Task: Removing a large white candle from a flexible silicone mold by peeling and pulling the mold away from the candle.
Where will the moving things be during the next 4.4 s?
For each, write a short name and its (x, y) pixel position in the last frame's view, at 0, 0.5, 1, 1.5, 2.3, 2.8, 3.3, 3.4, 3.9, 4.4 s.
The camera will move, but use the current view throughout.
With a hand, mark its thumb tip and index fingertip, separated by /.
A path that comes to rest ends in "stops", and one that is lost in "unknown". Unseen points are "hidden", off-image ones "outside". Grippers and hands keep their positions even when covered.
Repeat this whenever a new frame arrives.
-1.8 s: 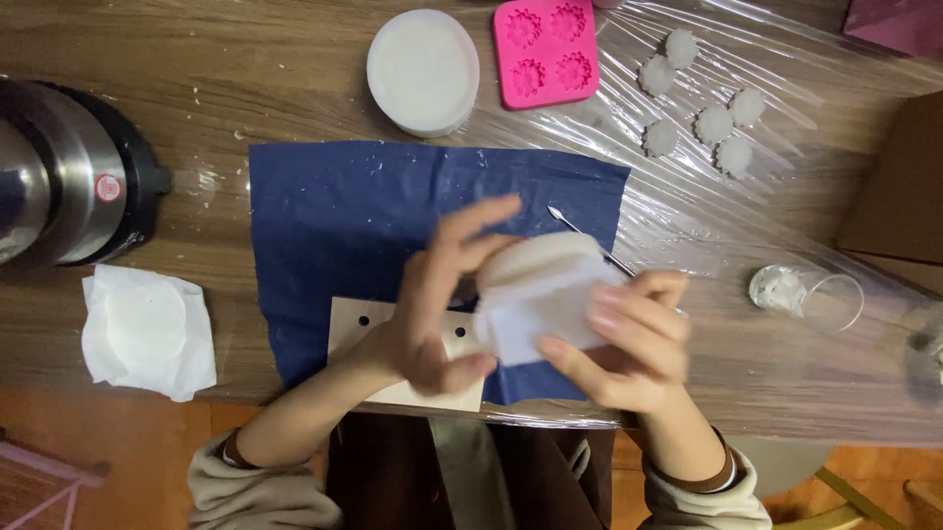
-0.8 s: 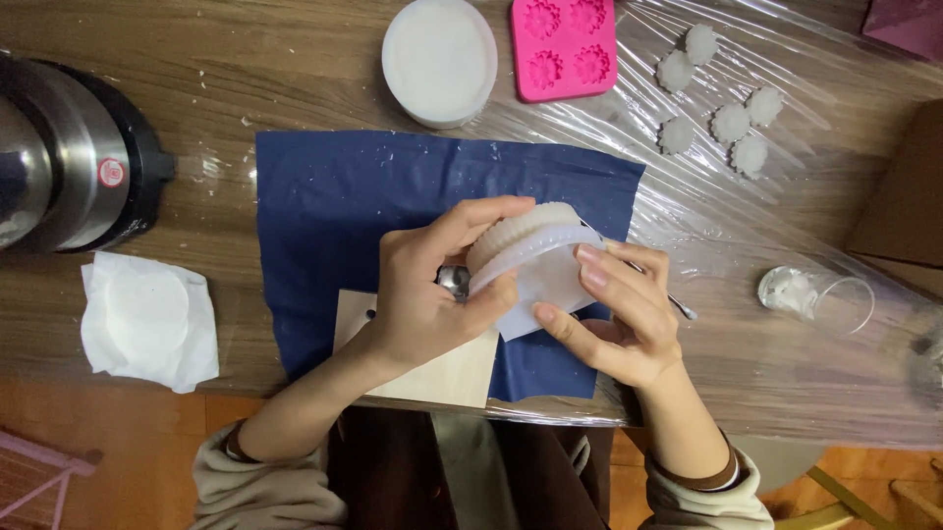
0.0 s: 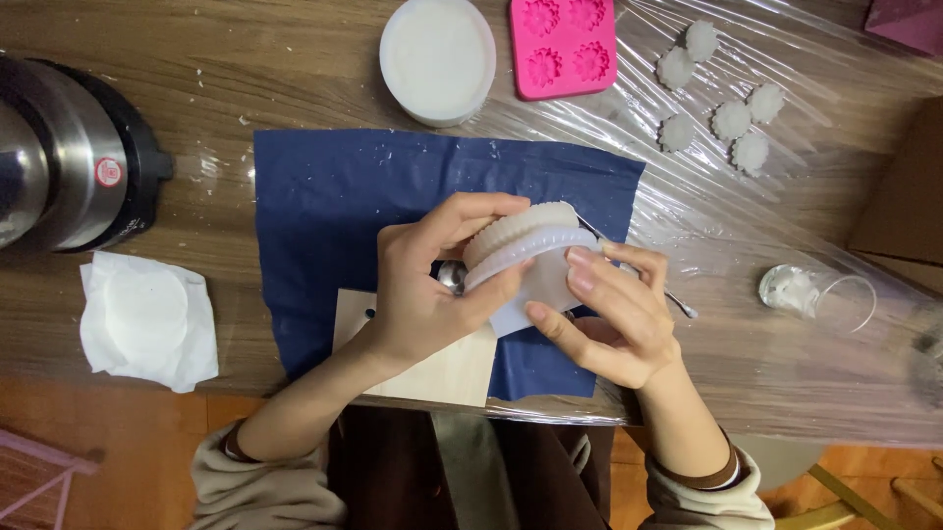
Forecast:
translucent ribbed silicone mold: (533, 278) (557, 268) (540, 296) (543, 304) (555, 315) (571, 338) (584, 354) (584, 354) (538, 347) (575, 300)
white ribbed candle with knob: (516, 227) (528, 215) (515, 237) (516, 254) (524, 256) (537, 286) (537, 315) (537, 315) (506, 294) (603, 233)
left hand: (513, 261)/(525, 212) (463, 268)/(518, 184) (499, 254)/(574, 229) (524, 281)/(565, 244) (527, 276)/(556, 239) (552, 341)/(582, 239) (548, 384)/(570, 283) (547, 381)/(573, 279) (509, 359)/(551, 266) (558, 362)/(494, 254)
right hand: (551, 305)/(529, 311) (571, 321)/(575, 293) (561, 351)/(559, 322) (492, 386)/(590, 278) (515, 355)/(548, 281) (520, 359)/(564, 295) (557, 400)/(575, 322) (557, 394)/(579, 327) (564, 359)/(546, 319) (608, 309)/(654, 283)

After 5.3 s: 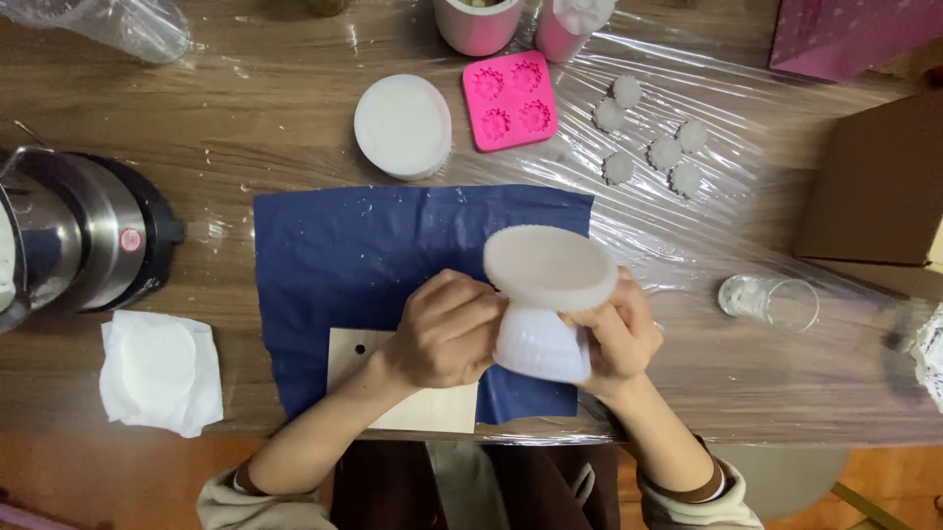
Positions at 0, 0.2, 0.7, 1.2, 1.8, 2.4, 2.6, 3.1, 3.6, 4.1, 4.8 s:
translucent ribbed silicone mold: (541, 339) (554, 347) (568, 346) (548, 294) (514, 329) (522, 317) (529, 319) (521, 293) (518, 288) (528, 293) (526, 285)
white ribbed candle with knob: (550, 268) (553, 260) (535, 258) (550, 216) (507, 252) (517, 243) (513, 241) (482, 228) (465, 234) (474, 239) (477, 234)
left hand: (517, 329)/(501, 338) (516, 335)/(498, 351) (541, 365)/(519, 370) (519, 304)/(526, 301) (500, 318)/(498, 305) (477, 309)/(493, 297) (482, 315)/(497, 300) (499, 317)/(499, 304) (497, 311)/(499, 300) (501, 314)/(510, 301) (509, 309)/(510, 303)
right hand: (560, 301)/(570, 318) (574, 320)/(573, 326) (584, 297)/(585, 317) (562, 254)/(570, 278) (538, 294)/(534, 290) (525, 303)/(534, 297) (528, 293)/(540, 308) (518, 283)/(544, 308) (510, 269)/(536, 301) (512, 270)/(549, 310) (523, 261)/(545, 304)

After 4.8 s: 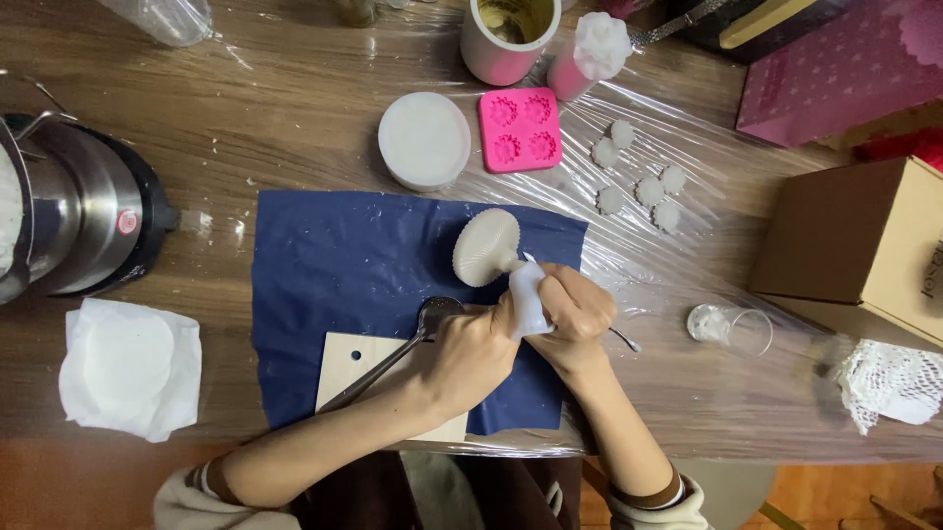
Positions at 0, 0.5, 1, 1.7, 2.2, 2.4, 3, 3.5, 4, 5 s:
translucent ribbed silicone mold: (529, 299) (518, 288) (528, 298) (528, 295) (590, 275) (642, 244) (621, 224) (583, 251) (566, 283) (556, 323)
white ribbed candle with knob: (486, 247) (487, 239) (499, 242) (492, 243) (512, 281) (508, 280) (438, 263) (451, 255) (482, 274) (480, 251)
left hand: (508, 321)/(510, 315) (504, 315)/(503, 319) (515, 316)/(501, 304) (520, 308)/(515, 286) (532, 326)/(525, 266) (510, 281)/(510, 267) (405, 210)/(437, 209) (488, 271)/(477, 217) (512, 306)/(516, 247) (511, 320)/(494, 346)
right hand: (532, 275)/(548, 317) (531, 267)/(544, 309) (539, 284)/(552, 314) (545, 297)/(566, 320) (606, 277)/(624, 281) (678, 249)/(688, 206) (670, 236)/(623, 207) (624, 256)/(585, 232) (607, 283)/(562, 277) (541, 289)/(532, 299)

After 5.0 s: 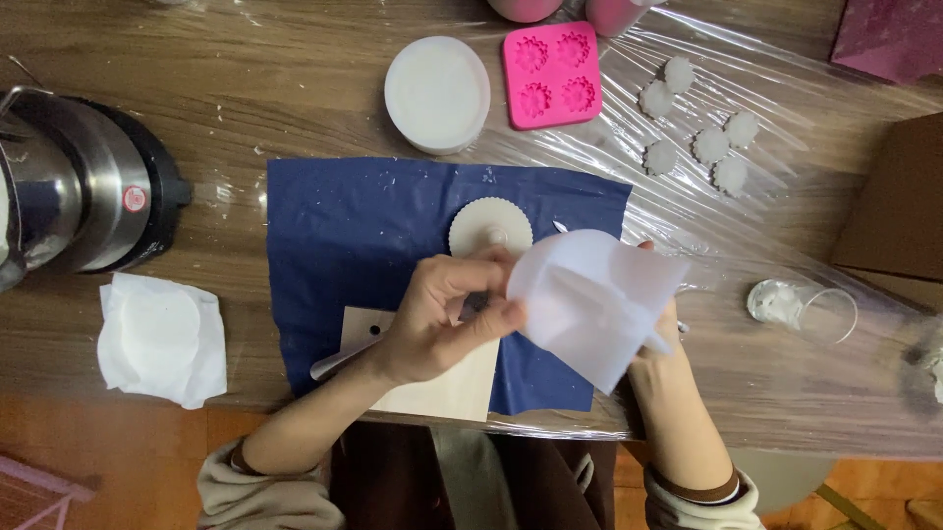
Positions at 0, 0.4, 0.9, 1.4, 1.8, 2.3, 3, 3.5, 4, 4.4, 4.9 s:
translucent ribbed silicone mold: (592, 303) (595, 301) (590, 299) (564, 301) (560, 313) (565, 284) (596, 361) (574, 344) (573, 338) stops
left hand: (534, 307)/(516, 334) (534, 340)/(524, 332) (536, 344)/(516, 315) (539, 300)/(524, 259) (515, 277)/(542, 234) (509, 337)/(529, 192) (539, 346)/(569, 320) (522, 321)/(523, 327) (524, 308)/(521, 327) (524, 305)/(527, 320) (539, 300)/(529, 313)
right hand: (578, 260)/(568, 270) (586, 281)/(583, 284) (575, 288)/(577, 286) (576, 309)/(587, 300) (571, 319)/(590, 309) (566, 315)/(580, 298) (639, 292)/(635, 286) (626, 363)/(598, 275) (595, 312)/(590, 325) (595, 308)/(592, 320) (588, 300)/(584, 307)

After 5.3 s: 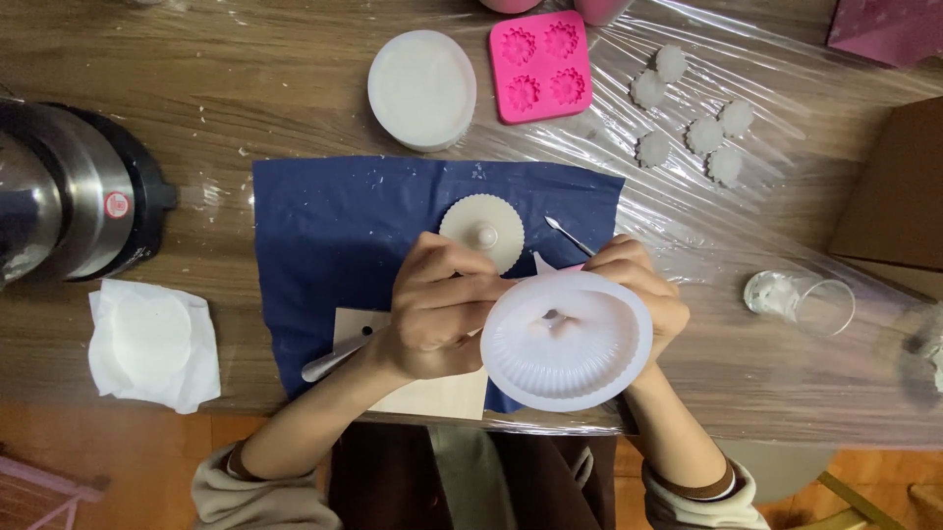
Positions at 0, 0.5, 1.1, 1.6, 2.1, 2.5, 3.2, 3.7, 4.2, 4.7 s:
translucent ribbed silicone mold: (566, 337) (548, 287) (561, 289) (567, 285) (543, 288) (546, 294) (347, 117) (259, 83) stops
white ribbed candle with knob: (482, 231) (482, 231) (482, 231) (482, 231) (482, 231) (482, 231) (482, 231) (471, 297) (564, 311) (483, 332)
left hand: (518, 306)/(508, 322) (502, 287)/(487, 334) (526, 339)/(513, 359) (528, 344)/(523, 358) (530, 330)/(471, 243) (491, 287)/(506, 265) (335, 229)/(375, 228) (335, 161)/(308, 115) (516, 308)/(527, 165) (519, 305)/(477, 184)
right hand: (571, 305)/(576, 307) (589, 303)/(576, 305) (597, 278)/(583, 302) (593, 281)/(579, 307) (583, 282)/(573, 308) (583, 286)/(578, 307) (567, 245)/(567, 219) (482, 257)/(488, 228) (609, 219)/(573, 193) (548, 245)/(524, 236)

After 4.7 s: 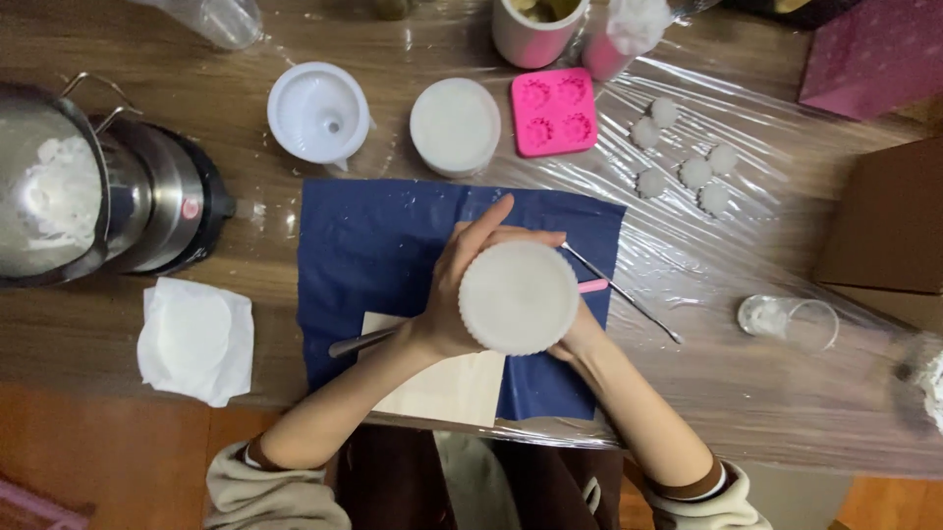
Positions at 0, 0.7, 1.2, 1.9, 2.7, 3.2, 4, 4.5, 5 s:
white ribbed candle with knob: (519, 297) (510, 240) (521, 237) (522, 253) (525, 240) hidden hidden hidden (533, 203)
round mold filled with white wax: (455, 127) (455, 127) (455, 127) (455, 127) (455, 127) (555, 214) (538, 243) (538, 242) (544, 260)
left hand: (541, 295)/(507, 193) (516, 217)/(506, 235) (496, 224)/(516, 205) (503, 230)/(538, 207) (497, 185)/(452, 72) (557, 250)/(567, 180) (521, 239)/(515, 190) (524, 238)/(518, 189) (556, 265)/(546, 211)
right hand: (563, 256)/(540, 251) (610, 269)/(551, 287) (571, 255)/(586, 200) (496, 313)/(550, 208) (499, 280)/(539, 205) (598, 268)/(601, 179) (602, 250)/(576, 204) (602, 240)/(578, 189) (572, 261)/(550, 232)

